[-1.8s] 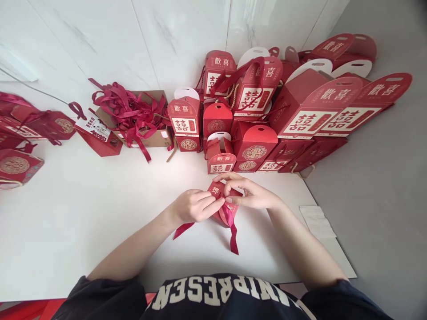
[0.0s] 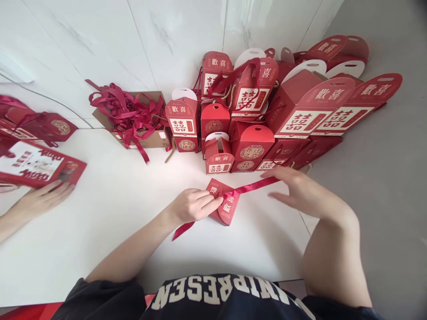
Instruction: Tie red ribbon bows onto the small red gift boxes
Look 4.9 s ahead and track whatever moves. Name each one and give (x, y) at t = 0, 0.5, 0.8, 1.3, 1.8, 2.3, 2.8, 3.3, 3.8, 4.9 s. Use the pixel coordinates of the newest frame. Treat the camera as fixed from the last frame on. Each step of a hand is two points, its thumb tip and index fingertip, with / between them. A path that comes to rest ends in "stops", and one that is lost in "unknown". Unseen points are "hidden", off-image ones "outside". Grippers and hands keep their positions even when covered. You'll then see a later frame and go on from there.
red satin ribbon: (235, 192) (230, 196) (226, 198) (217, 202) (219, 201) (217, 206) (214, 206) (219, 197) (219, 197) (217, 203)
left hand: (215, 198)/(221, 200) (215, 201)/(222, 202) (215, 200)/(221, 201) (212, 209)/(211, 202) (208, 203)/(194, 208) (214, 213)/(201, 219) (214, 213)/(195, 212) (210, 198)/(201, 207) (209, 199)/(204, 204) (211, 223)/(207, 224)
right hand: (269, 190)/(262, 176) (224, 183)/(222, 195) (221, 195)/(228, 200) (225, 196)/(237, 199) (225, 194)/(237, 197) (226, 202)/(239, 204) (225, 204)/(237, 206) (230, 193)/(243, 201) stops

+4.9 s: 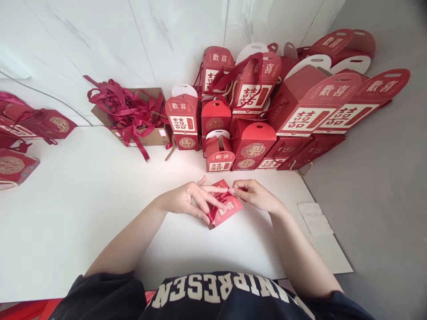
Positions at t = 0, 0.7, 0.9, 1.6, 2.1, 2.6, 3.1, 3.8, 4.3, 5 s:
red satin ribbon: (218, 201) (219, 201) (220, 198) (215, 197) (210, 200) (212, 200) (211, 199) (209, 200) (207, 199) (217, 196)
left hand: (212, 221)/(208, 222) (216, 197)/(216, 197) (217, 201)/(218, 196) (218, 199)/(214, 200) (218, 199)/(207, 196) (216, 195)/(210, 197) (215, 192)/(210, 195) (215, 192)/(210, 194) (217, 198)/(207, 194) (213, 199)/(219, 196)
right hand: (230, 190)/(242, 198) (237, 201)/(240, 206) (230, 200)/(226, 200) (220, 191)/(219, 190) (217, 199)/(217, 194) (221, 196)/(217, 200) (217, 197)/(218, 194) (217, 200)/(217, 198) (221, 196)/(216, 200) (222, 196)/(219, 196)

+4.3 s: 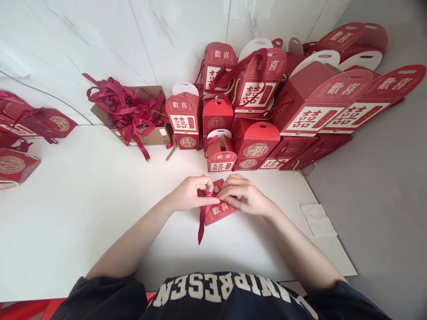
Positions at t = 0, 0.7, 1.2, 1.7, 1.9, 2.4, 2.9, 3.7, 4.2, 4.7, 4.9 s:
red satin ribbon: (208, 201) (219, 197) (222, 196) (221, 198) (220, 197) stops
left hand: (219, 199)/(208, 196) (215, 201)/(220, 198) (215, 193)/(218, 197) (217, 194)/(218, 200) (217, 193)/(213, 197) (216, 194)/(212, 200) (205, 199)/(198, 203) (205, 195)/(215, 195) (211, 191)/(211, 192) (207, 192)/(212, 196) (205, 191)/(210, 196)
right hand: (223, 198)/(218, 201) (224, 198)/(221, 197) (225, 196)/(223, 198) (223, 196)/(221, 193) (223, 197)/(222, 194) (223, 198)/(221, 198) (238, 194)/(239, 194) (234, 193)/(232, 193) (231, 193)/(233, 195) stops

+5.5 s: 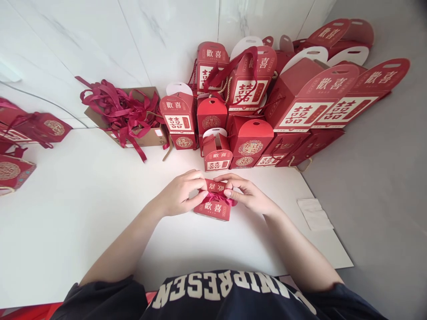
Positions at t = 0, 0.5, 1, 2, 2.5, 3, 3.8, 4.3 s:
left hand: (206, 191)/(202, 197) (212, 203)/(201, 196) (205, 201)/(195, 204) (208, 202)/(207, 198) (211, 201)/(209, 198) (211, 204)/(204, 199) (209, 187)/(190, 193) (207, 184)/(190, 192)
right hand: (225, 192)/(227, 199) (226, 185)/(228, 198) (233, 182)/(232, 185) (231, 204)/(239, 211) (231, 181)/(231, 186) (226, 193)/(233, 201) (224, 194)/(230, 195) (227, 197)/(240, 208)

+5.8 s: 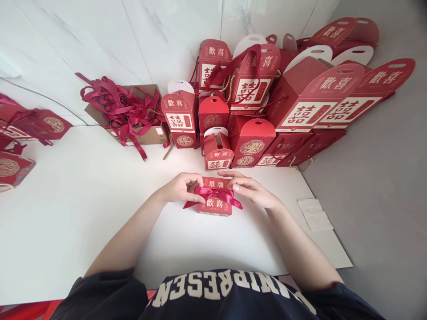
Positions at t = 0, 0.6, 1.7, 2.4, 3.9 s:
left hand: (206, 203)/(199, 193) (214, 202)/(200, 198) (209, 198)/(213, 189) (205, 181)/(190, 193) (206, 201)/(196, 197)
right hand: (232, 187)/(231, 196) (229, 182)/(233, 193) (234, 176)/(231, 177) (189, 220)/(189, 208) (236, 190)/(234, 176)

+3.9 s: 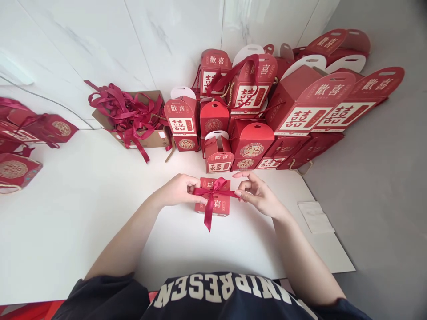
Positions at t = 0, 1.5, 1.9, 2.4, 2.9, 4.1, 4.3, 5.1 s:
small red gift box: (213, 197) (215, 198) (215, 198) (214, 201) (214, 200) (218, 202) (219, 205) (224, 207)
red satin ribbon: (213, 192) (214, 194) (215, 193) (215, 195) (215, 195) (215, 199) (216, 202) (223, 203)
left hand: (208, 202)/(197, 198) (209, 205)/(198, 198) (208, 189)/(195, 194) (208, 188)/(191, 191) (208, 187)/(191, 190) (211, 202)/(192, 195) (213, 207)/(195, 197) (204, 218)/(197, 223)
right hand: (237, 191)/(235, 178) (227, 188)/(228, 196) (228, 187)/(233, 196) (226, 188)/(237, 198) (228, 187)/(240, 197) (241, 214)/(250, 230) (241, 222)/(250, 236) (237, 191)/(240, 204)

